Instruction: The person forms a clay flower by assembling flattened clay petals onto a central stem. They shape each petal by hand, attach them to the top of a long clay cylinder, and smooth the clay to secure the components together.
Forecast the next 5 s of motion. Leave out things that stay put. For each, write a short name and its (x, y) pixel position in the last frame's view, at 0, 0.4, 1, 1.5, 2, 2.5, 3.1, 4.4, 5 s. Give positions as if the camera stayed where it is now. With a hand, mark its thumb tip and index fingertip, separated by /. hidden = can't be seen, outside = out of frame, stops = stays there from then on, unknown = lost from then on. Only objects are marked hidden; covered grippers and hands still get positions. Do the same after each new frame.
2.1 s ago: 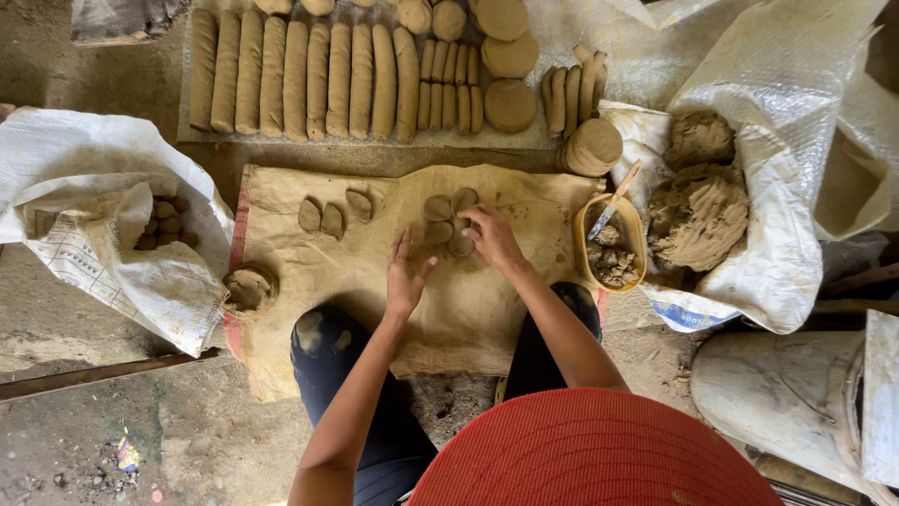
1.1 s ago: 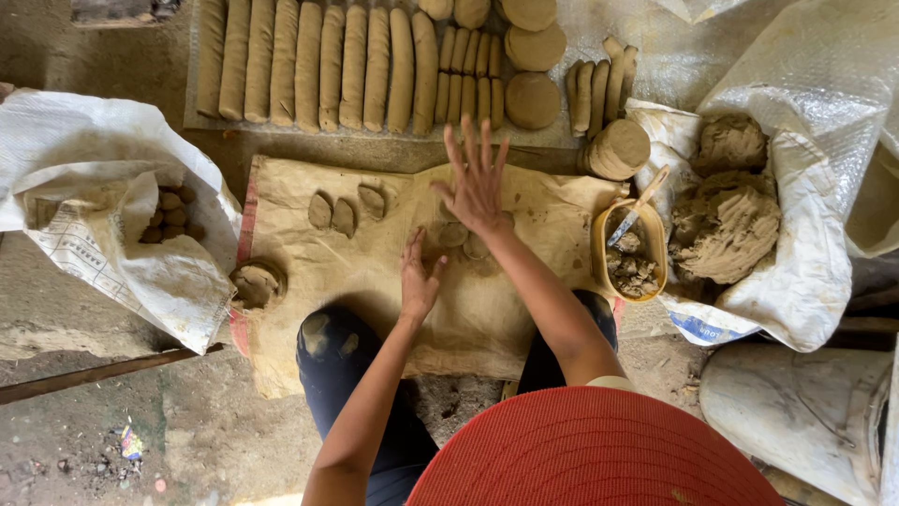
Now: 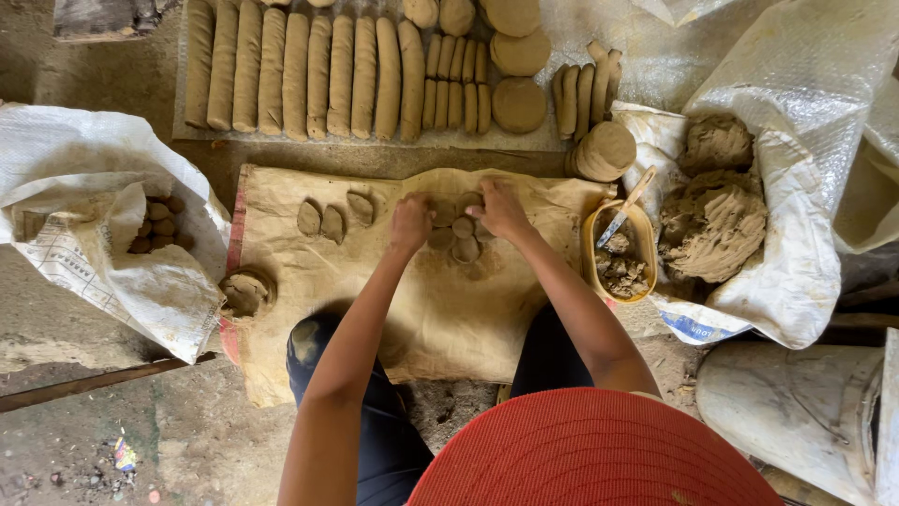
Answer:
left hand: (430, 210)/(427, 192) (434, 213)/(434, 200) (435, 218)/(440, 203) (452, 251)/(459, 239) (450, 265)/(452, 241) (480, 283)/(442, 212) (484, 273)/(446, 210) (480, 273)/(438, 207) (484, 273)/(440, 206)
right hand: (467, 207)/(482, 180) (468, 224)/(476, 191) (473, 240)/(470, 209) (473, 242)/(471, 235) (494, 241)/(455, 221) (491, 249)/(491, 223) (457, 252)/(469, 212) (455, 227)/(467, 215) (458, 240)/(461, 232)

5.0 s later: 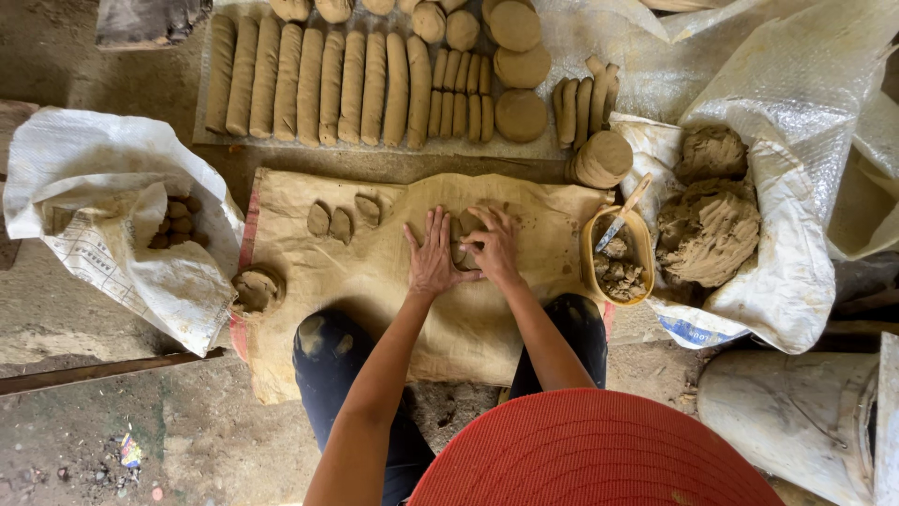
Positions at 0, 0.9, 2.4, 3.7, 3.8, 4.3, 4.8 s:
small clay piece: hidden hidden (540, 326) (486, 409) (491, 418) (495, 413) (480, 414)
left hand: (485, 280)/(444, 213) (486, 279)/(451, 214) (509, 349)/(497, 305) (494, 425)/(488, 394) (488, 430)/(474, 385) (499, 429)/(486, 385) (484, 419)/(481, 402)
right hand: (460, 247)/(464, 239) (490, 253)/(493, 237) (545, 336)/(547, 327) (502, 405)/(501, 391) (503, 409)/(502, 395) (501, 422)/(500, 405) (497, 433)/(496, 414)

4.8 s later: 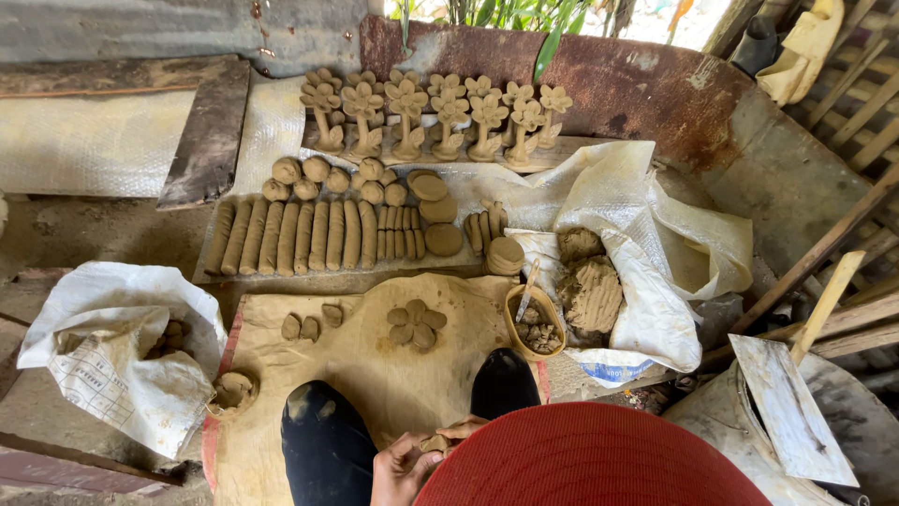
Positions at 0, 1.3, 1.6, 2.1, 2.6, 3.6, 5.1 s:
small clay piece: (434, 444) (429, 384) (421, 322) hidden hidden hidden hidden
left hand: (440, 455)/(435, 441) (432, 433)/(412, 391) (411, 378)/(398, 351) (418, 356)/(410, 324) (422, 364)/(418, 329) (426, 381)/(419, 339) (420, 395)/(396, 346)
right hand: (448, 452)/(445, 434) (432, 386)/(430, 380) (417, 323)/(422, 319) (416, 319)/(429, 308) (416, 319)/(427, 312) (436, 340)/(417, 331) (407, 322)/(408, 314)

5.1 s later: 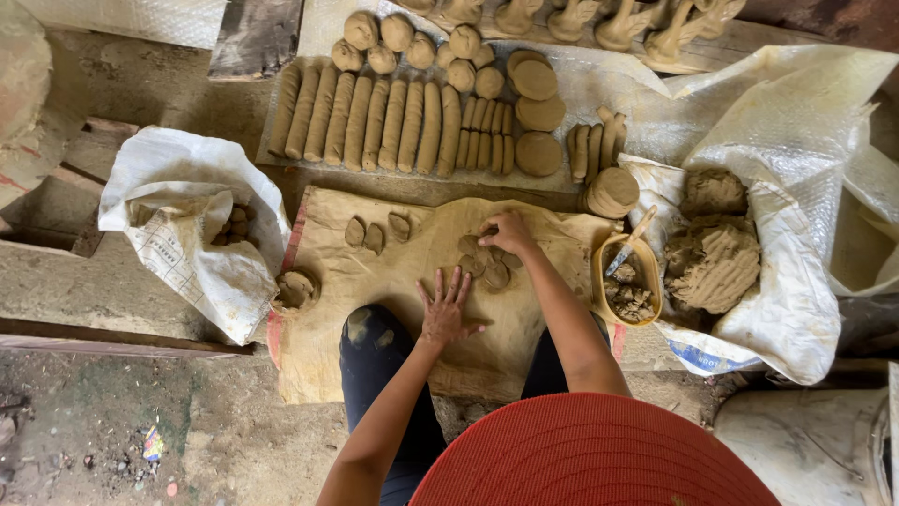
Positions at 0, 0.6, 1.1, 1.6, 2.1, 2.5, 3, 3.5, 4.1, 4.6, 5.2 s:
left hand: (484, 330)/(466, 272) (487, 328)/(467, 270) (487, 328)/(469, 270) (487, 329)/(468, 270) (486, 330)/(469, 271) (488, 329)/(468, 270) (491, 335)/(471, 273) (475, 383)/(466, 338) (355, 382)/(341, 362) (406, 379)/(405, 355) (374, 368)/(413, 344)
right hand: (482, 243)/(484, 232) (487, 247)/(509, 236) (495, 260)/(510, 235) (507, 240)/(510, 233) (494, 248)/(513, 238) (480, 271)/(481, 257) (483, 278)/(487, 260) (481, 292)/(485, 268) (535, 326)/(545, 296) (567, 356)/(566, 339) (566, 356)/(565, 347)

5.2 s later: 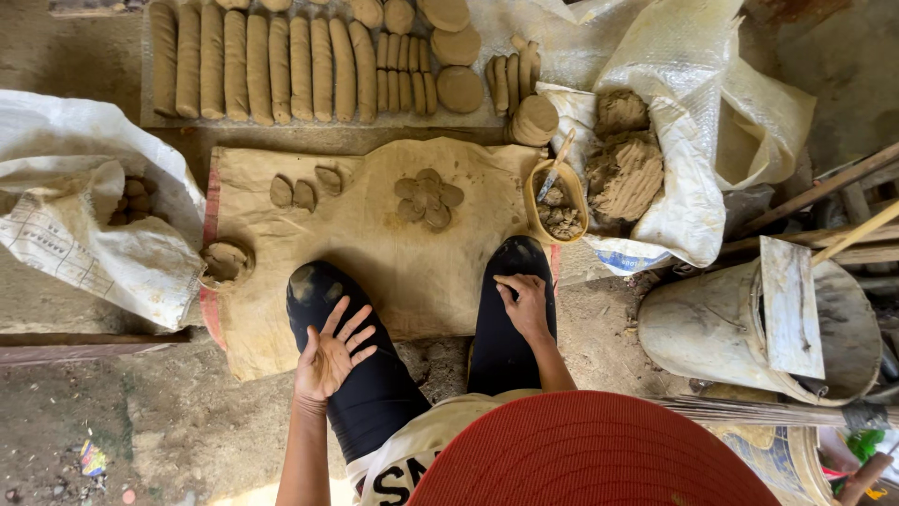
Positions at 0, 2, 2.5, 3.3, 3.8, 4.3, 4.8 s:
long clay cylinder: (525, 67) (519, 63) (443, 165) (487, 414) (483, 391) (497, 380) (496, 389)
right hand: (497, 287)/(496, 279) (518, 83)/(533, 70) (460, 191)/(451, 187) (498, 356)/(479, 342) (488, 352)/(480, 342) (491, 347)/(471, 356) (498, 369)/(497, 359)

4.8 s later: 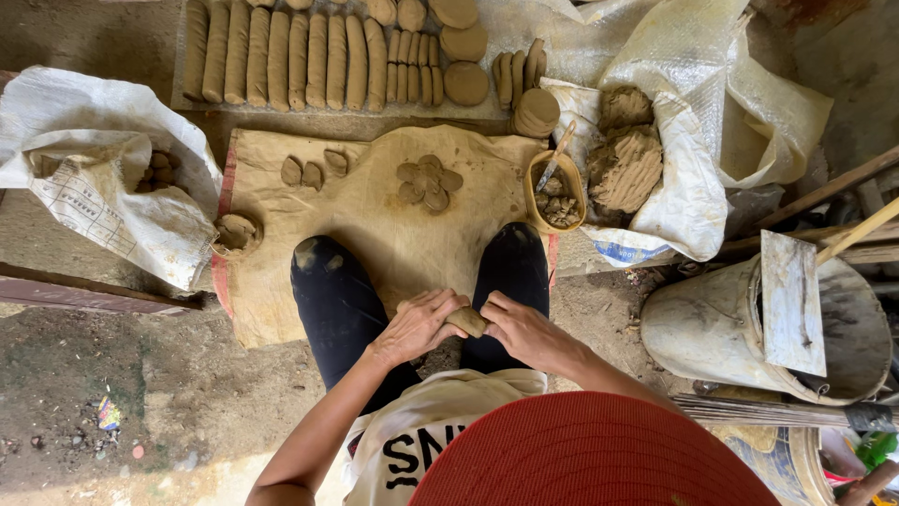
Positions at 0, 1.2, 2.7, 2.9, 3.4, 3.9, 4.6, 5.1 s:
long clay cylinder: (468, 322) (462, 306) (448, 290) (445, 258) (467, 204) (443, 239) (449, 206) (445, 210)
left hand: (468, 333)/(466, 300) (458, 293)/(478, 282) (416, 270)/(453, 259) (397, 234)/(434, 230) (413, 218)/(406, 207) (417, 212)/(426, 223) (413, 210)/(407, 198) (433, 214)/(425, 182)
right hand: (487, 332)/(486, 324) (478, 287)/(478, 273) (485, 282)/(479, 241) (470, 291)/(470, 255) (475, 224)/(480, 204) (453, 263)/(445, 247) (453, 228)/(452, 207) (445, 229)/(444, 208)

